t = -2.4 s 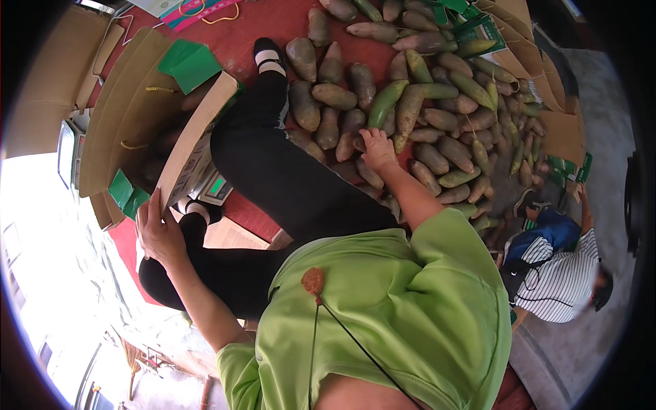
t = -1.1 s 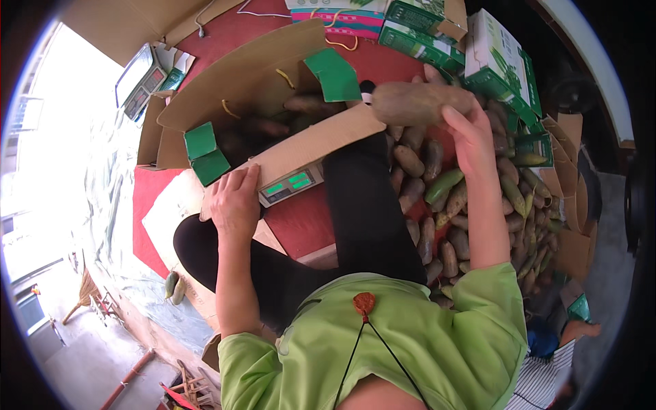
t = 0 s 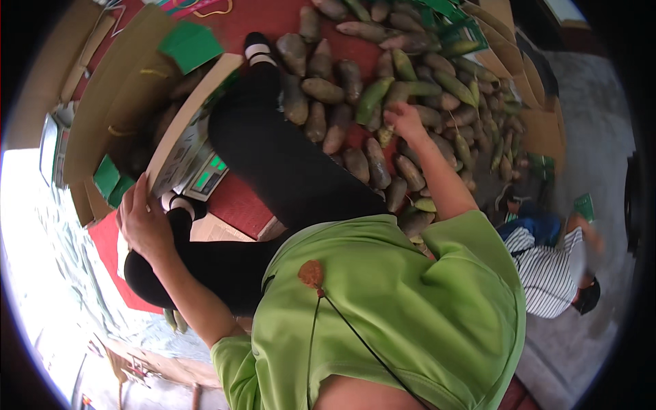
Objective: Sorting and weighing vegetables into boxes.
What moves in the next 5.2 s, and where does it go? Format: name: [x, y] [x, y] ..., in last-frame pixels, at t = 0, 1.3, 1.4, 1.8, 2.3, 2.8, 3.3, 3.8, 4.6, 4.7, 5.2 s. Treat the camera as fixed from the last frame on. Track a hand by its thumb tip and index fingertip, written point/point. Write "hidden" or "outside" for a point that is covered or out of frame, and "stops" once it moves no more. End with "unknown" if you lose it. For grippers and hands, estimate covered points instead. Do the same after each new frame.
cardboard box with green flaps: [152, 115] [148, 114] [148, 115] [144, 116] [142, 124] [155, 127] [155, 131] [152, 127] [148, 123] [148, 123] [156, 125]
small light green radish with long root: [428, 205] [428, 205] [428, 205] [428, 205] [442, 202] [429, 194] [402, 167] [396, 156] [381, 144] stops
left hand: [147, 192]/[143, 173] [138, 191]/[132, 180] [137, 193]/[132, 182] [136, 196]/[131, 184] [144, 197]/[138, 181] [147, 192]/[140, 175] [148, 193]/[136, 183] [147, 191]/[131, 185] [75, 224]/[77, 216] [77, 212]/[88, 209] [103, 186]/[121, 183]
right hand: [385, 112]/[385, 107] [392, 209]/[393, 208] [392, 211]/[393, 210] [401, 209]/[402, 203] [407, 201]/[409, 200] [437, 173]/[435, 170] [417, 151]/[413, 147] [408, 147]/[405, 142] [315, 55]/[309, 49] [278, 33]/[272, 28] [213, 24]/[221, 30]

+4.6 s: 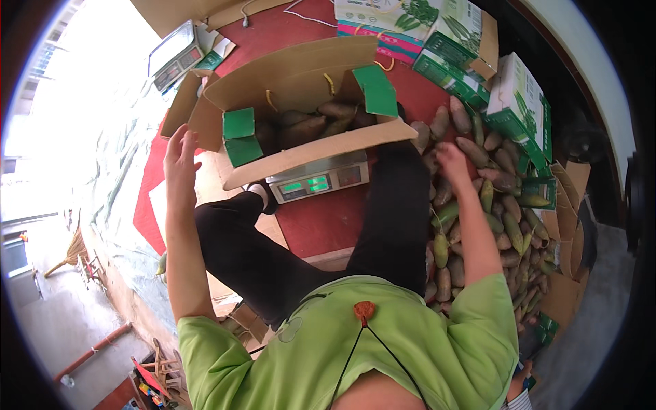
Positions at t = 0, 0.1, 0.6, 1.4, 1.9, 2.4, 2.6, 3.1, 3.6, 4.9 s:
cardboard box with green flaps: [305, 118] [305, 118] [301, 121] [199, 149] [189, 282] [217, 295] [229, 290] [218, 293] stops
left hand: [188, 131]/[188, 126] [193, 124]/[196, 130] [223, 125]/[234, 136] [140, 189]/[163, 187] [164, 300]/[172, 302] [192, 302]/[186, 305] [194, 300]/[191, 300] [126, 243]/[118, 236] [333, 173]/[345, 153] [303, 175]/[306, 162]
right hand: [438, 155]/[435, 147] [427, 124]/[423, 116] [389, 81]/[387, 88] [242, 41]/[252, 51] [191, 251]/[204, 227] [221, 289]/[225, 261] [199, 277]/[199, 258] [311, 93]/[307, 82] [456, 152]/[453, 149] [474, 133]/[473, 133]

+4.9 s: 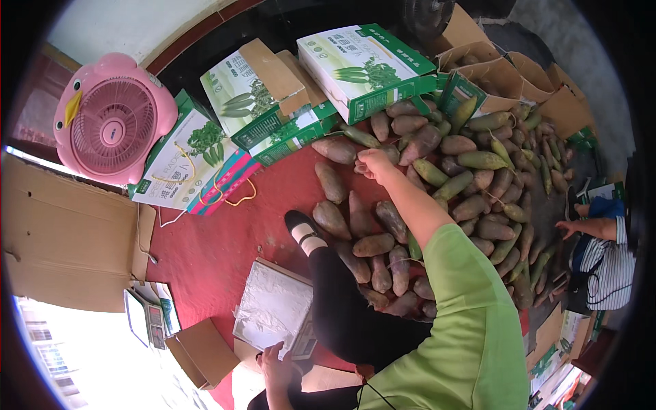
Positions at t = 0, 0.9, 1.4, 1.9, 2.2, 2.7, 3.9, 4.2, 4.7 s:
printed cardboard box with brown flaps: [256, 94] [258, 96] [277, 127] [285, 205] [215, 265] [234, 348] [246, 334] [244, 338] [241, 341]
left hand: [290, 355]/[282, 344] [292, 354]/[287, 347] [294, 354]/[287, 345] [283, 362]/[273, 352] [265, 370]/[246, 360] [262, 374]/[237, 364] [278, 366]/[274, 356] [277, 368]/[273, 359] [275, 369]/[270, 360]
right hand: [357, 156]/[357, 156] [296, 95]/[299, 97] [331, 129]/[333, 133] [335, 205]/[332, 201] [274, 286]/[285, 281] [285, 311]/[282, 309] [438, 262]/[436, 257] [424, 270]/[420, 264] [428, 278]/[425, 272]

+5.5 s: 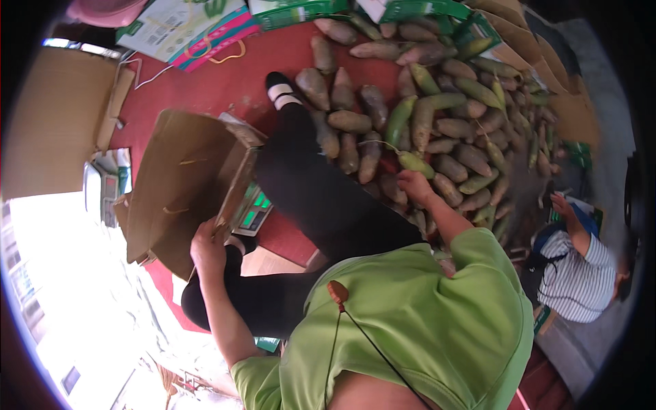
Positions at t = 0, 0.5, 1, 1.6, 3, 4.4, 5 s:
small light green radish with long root: [415, 164] [408, 161] [421, 162] [355, 100] hidden [219, 197] hidden
bright green radish: [400, 121] [400, 121] [400, 121] [400, 121] [400, 121] [373, 96] [198, 182]
right hand: [400, 183]/[398, 178] [405, 151]/[406, 146] [421, 145]/[421, 144] [385, 93]/[371, 90] [368, 121]/[366, 118] [390, 108]/[384, 105] [200, 188]/[205, 177]

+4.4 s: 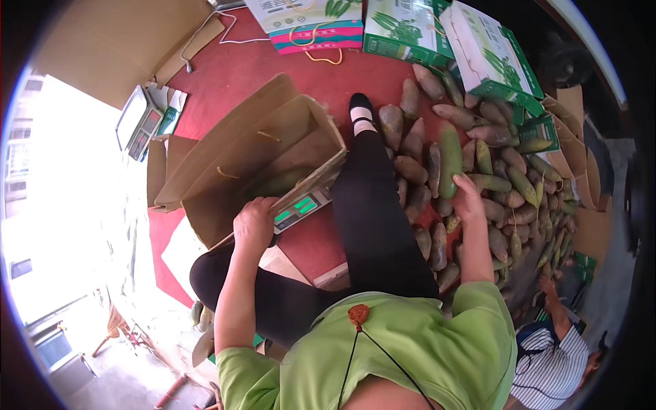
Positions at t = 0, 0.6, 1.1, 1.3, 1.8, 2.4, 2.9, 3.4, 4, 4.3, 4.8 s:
printed cardboard box with brown flaps: [251, 164] [251, 163] [248, 162] [248, 157] [241, 155] [242, 153] [242, 155] [247, 160] [246, 163] [252, 156] [249, 162]
bright green radish: [449, 159] [276, 160] hidden hidden hidden hidden hidden hidden [301, 153] stops
plump brown radish: [421, 243] [421, 243] [421, 243] [421, 243] [421, 243] [419, 239] [418, 232] [439, 221] [315, 133] [249, 144] [274, 173]
left hand: [269, 210]/[276, 202] [271, 210]/[271, 205] [262, 209]/[265, 196] [259, 206]/[263, 193] [255, 204]/[254, 193] [251, 204]/[250, 194] [255, 206]/[249, 204] [257, 208]/[257, 198] [265, 212]/[271, 200] [271, 205]/[267, 198] [260, 208]/[262, 195]
right hand: [458, 175]/[452, 169] [281, 169]/[283, 161] [373, 141]/[372, 128] [449, 194]/[450, 186] [433, 281]/[434, 280] [420, 246]/[425, 235] [411, 241]/[417, 229] [435, 226]/[457, 212] [319, 157]/[319, 105] [248, 179]/[237, 164] [363, 156]/[363, 139]

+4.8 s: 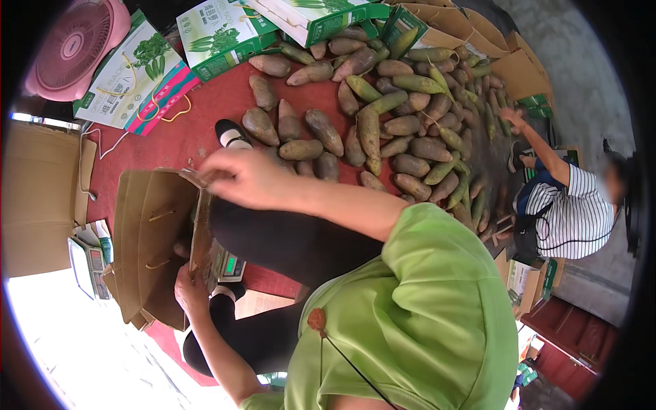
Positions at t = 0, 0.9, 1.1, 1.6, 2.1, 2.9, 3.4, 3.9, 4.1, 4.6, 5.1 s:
printed cardboard box with brown flaps: [164, 246] [164, 247] [171, 230] [166, 241] [163, 252] [165, 234] [165, 241] [165, 246] [165, 244] [166, 245] [169, 241]
long olive-brown radish: [369, 131] [367, 127] [384, 123] [345, 121] [162, 197] hidden hidden hidden hidden hidden hidden
left hand: [197, 274]/[192, 264] [196, 283]/[192, 273] [201, 270]/[197, 259] [203, 272]/[202, 261] [205, 270]/[203, 263] [200, 268]/[197, 272] [199, 273]/[194, 271] [198, 278]/[193, 277] [198, 279]/[193, 277] [197, 278]/[192, 276] [204, 270]/[200, 268]
right hand: [214, 187]/[204, 174] [360, 137]/[382, 131] [373, 132]/[392, 128] [345, 135]/[346, 123] [192, 202]/[161, 174] [157, 284]/[151, 269] [308, 141]/[308, 135] [355, 140]/[351, 136] [350, 138]/[349, 138] [362, 115]/[359, 112] [407, 63]/[403, 57]

